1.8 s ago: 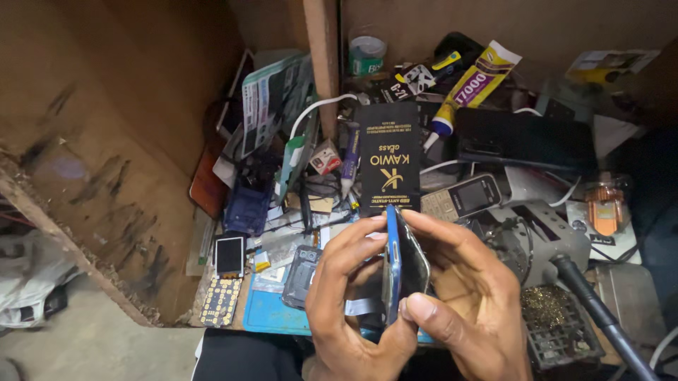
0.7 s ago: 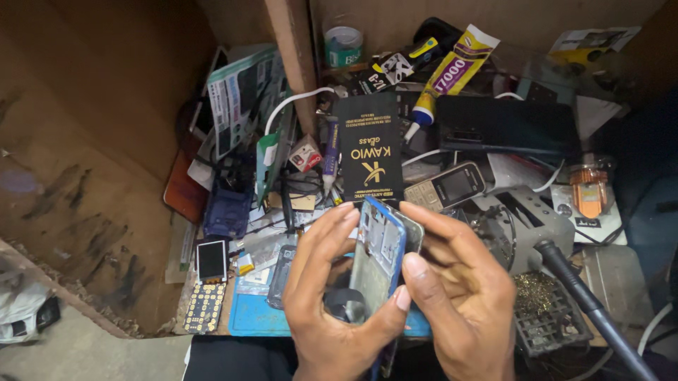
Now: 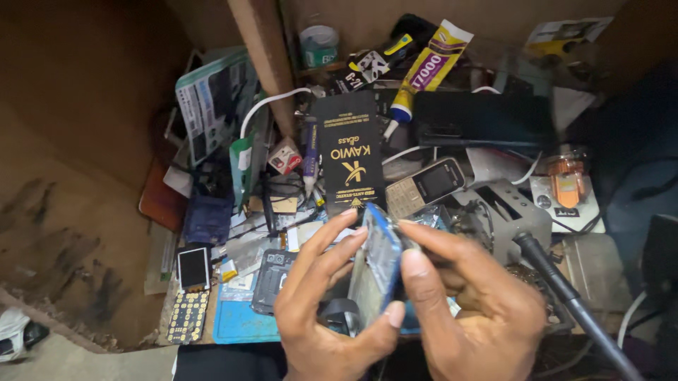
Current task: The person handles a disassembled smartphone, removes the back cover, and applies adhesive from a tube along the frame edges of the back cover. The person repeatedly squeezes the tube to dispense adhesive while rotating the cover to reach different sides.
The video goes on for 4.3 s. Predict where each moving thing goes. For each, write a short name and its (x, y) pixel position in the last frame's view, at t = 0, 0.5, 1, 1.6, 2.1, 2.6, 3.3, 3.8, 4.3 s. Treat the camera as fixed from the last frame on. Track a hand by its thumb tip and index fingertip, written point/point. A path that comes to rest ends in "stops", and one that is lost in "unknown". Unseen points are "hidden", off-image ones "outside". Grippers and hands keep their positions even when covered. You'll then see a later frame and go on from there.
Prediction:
blue-framed smartphone with open back: (377, 273) (349, 271) (368, 276) (374, 297) (368, 303) (379, 303) (385, 301) (381, 295) (383, 272)
left hand: (397, 306)/(360, 232) (350, 283)/(356, 223) (350, 294)/(385, 239) (331, 269)/(342, 244) (335, 271)/(335, 261) (343, 271)/(344, 244) (350, 265)/(358, 234) (356, 262)/(370, 248) (366, 287)/(357, 269)
right hand: (413, 261)/(411, 228) (367, 282)/(380, 207) (353, 275)/(390, 206) (396, 261)/(409, 218) (396, 259)/(393, 225) (410, 251)/(410, 231) (423, 241)/(417, 226) (432, 234)/(415, 221) (404, 242)/(408, 201)

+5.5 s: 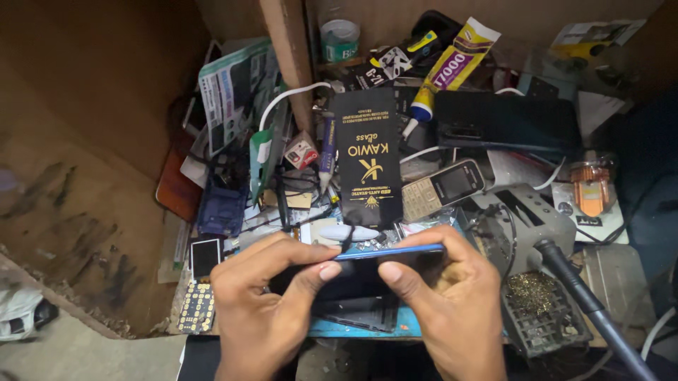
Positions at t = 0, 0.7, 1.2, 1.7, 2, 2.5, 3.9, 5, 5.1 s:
blue-framed smartphone with open back: (360, 273) (355, 263) (351, 253) (348, 254) (360, 250) (343, 257) (360, 278) (385, 306) (384, 314)
left hand: (332, 264)/(327, 250) (313, 264)/(294, 256) (301, 241)/(286, 230) (291, 243)/(283, 246) (273, 236)/(281, 229) (249, 242)/(257, 237) (263, 242)/(275, 233) (360, 318)/(339, 278) (360, 319)/(339, 288)
right hand: (382, 265)/(396, 250) (400, 261)/(417, 255) (404, 248)/(405, 233) (402, 248)/(399, 235) (442, 246)/(426, 237) (431, 249)/(406, 239) (449, 278)/(427, 257) (405, 318)/(392, 292) (398, 325)/(386, 297)

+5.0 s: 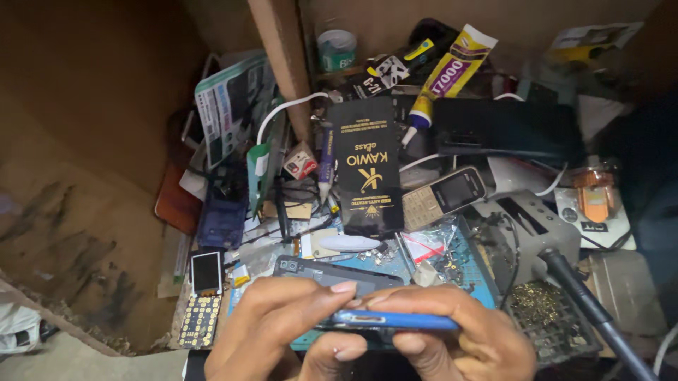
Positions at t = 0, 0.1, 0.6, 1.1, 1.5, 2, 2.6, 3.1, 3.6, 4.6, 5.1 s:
blue-framed smartphone with open back: (387, 324) (385, 332) (375, 322) (334, 271) (327, 265) (373, 219) (359, 235) (374, 221) (412, 212) (395, 186) (394, 193)
left hand: (361, 336)/(338, 296) (361, 338)/(339, 306) (346, 324)/(323, 315) (259, 241)/(269, 231) (249, 235)/(269, 218) (308, 152)/(324, 151) (326, 180)/(346, 176) (343, 184)/(338, 187) (387, 219)/(375, 175) (426, 219)/(350, 103) (426, 223)/(350, 105)
right hand: (406, 336)/(393, 307) (400, 343)/(388, 313) (384, 317)/(383, 289) (402, 269)/(398, 239) (419, 260)/(398, 257) (411, 259)/(379, 226) (376, 258)/(366, 225) (388, 254)/(387, 230) (445, 242)/(416, 202) (429, 277)/(399, 207) (413, 286)/(400, 207)

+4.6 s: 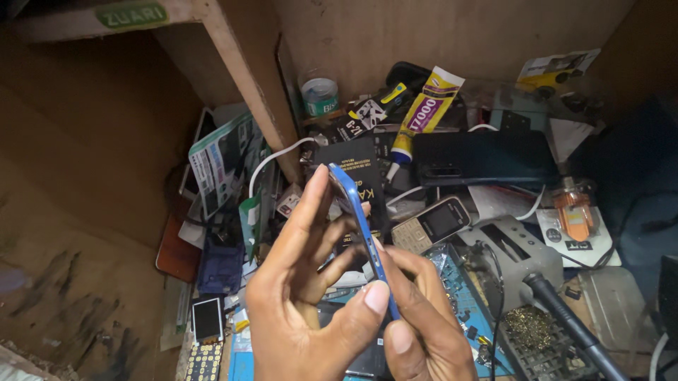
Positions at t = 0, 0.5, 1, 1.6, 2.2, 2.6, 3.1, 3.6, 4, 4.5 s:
blue-framed smartphone with open back: (366, 241) (364, 249) (357, 263) (368, 266) (400, 258) (393, 257) (364, 261) (350, 277) (363, 283) (370, 281)
left hand: (386, 279)/(319, 172) (381, 286)/(320, 173) (300, 241)/(370, 206) (309, 238)/(385, 214) (362, 258)/(336, 199) (351, 251)/(331, 198) (327, 236)/(320, 208) (297, 233)/(312, 244) (317, 245)/(345, 192) (327, 230)/(330, 208)
right hand: (403, 324)/(378, 253) (388, 334)/(377, 254) (371, 320)/(411, 240) (389, 308)/(421, 258) (424, 307)/(469, 272) (415, 299)/(455, 259) (397, 291)/(406, 249) (388, 297)/(391, 260) (401, 297)/(387, 262) (429, 278)/(367, 260)

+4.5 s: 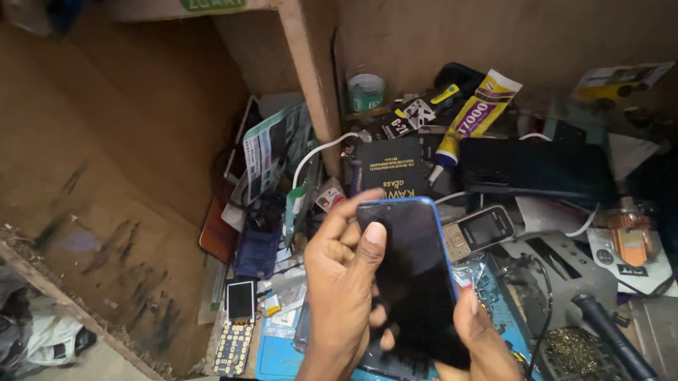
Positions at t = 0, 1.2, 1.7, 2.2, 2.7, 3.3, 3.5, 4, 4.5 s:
blue-framed smartphone with open back: (415, 280) (410, 291) (413, 303) (418, 295) (446, 286) (503, 263) (553, 257) (497, 274) (415, 267)
left hand: (380, 225)/(380, 204) (405, 242)/(394, 213) (414, 251)/(402, 233) (370, 237)/(383, 223) (398, 239)/(405, 225) (448, 263)/(437, 230) (468, 280)/(456, 272) (417, 252)/(410, 242) (344, 231)/(346, 225)
right hand: (480, 284)/(409, 260) (421, 322)/(401, 307) (417, 331)/(395, 316) (439, 319)/(401, 311) (496, 308)/(423, 283) (529, 310)/(496, 273) (525, 322)/(508, 270) (502, 298)/(494, 260) (480, 298)/(461, 254)

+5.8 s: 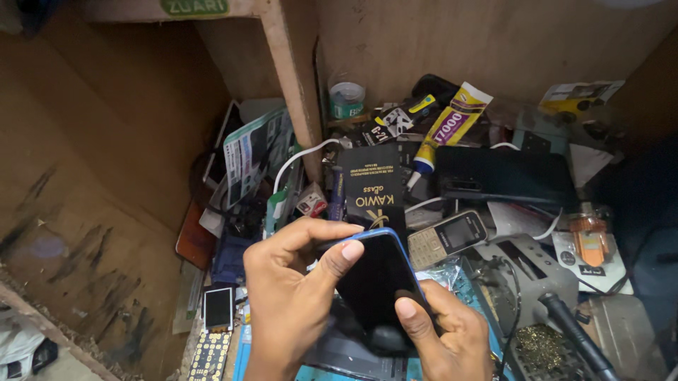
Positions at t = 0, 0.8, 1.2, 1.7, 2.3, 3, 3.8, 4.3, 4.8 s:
blue-framed smartphone with open back: (381, 286) (371, 272) (333, 280) (376, 273) (408, 253) (389, 293) (295, 241) (287, 257) (287, 306)
dark phone back cover: (344, 347) (344, 347) (344, 347) (344, 347) (344, 347) (344, 347) (326, 359) outside outside
left hand: (360, 245)/(357, 232) (322, 236)/(334, 231) (283, 239)/(279, 245) (289, 220)/(343, 200) (338, 224)/(359, 229) (375, 257)/(383, 255) (246, 218)/(257, 208) (223, 231)/(247, 220) (215, 293)/(241, 286)
right hand: (401, 301)/(392, 289) (400, 313)/(402, 273) (430, 285)/(402, 256) (449, 286)/(458, 235) (434, 294)/(416, 275) (421, 289)/(406, 283) (356, 360)/(359, 306) (410, 352)/(394, 317) (427, 325)/(437, 307)

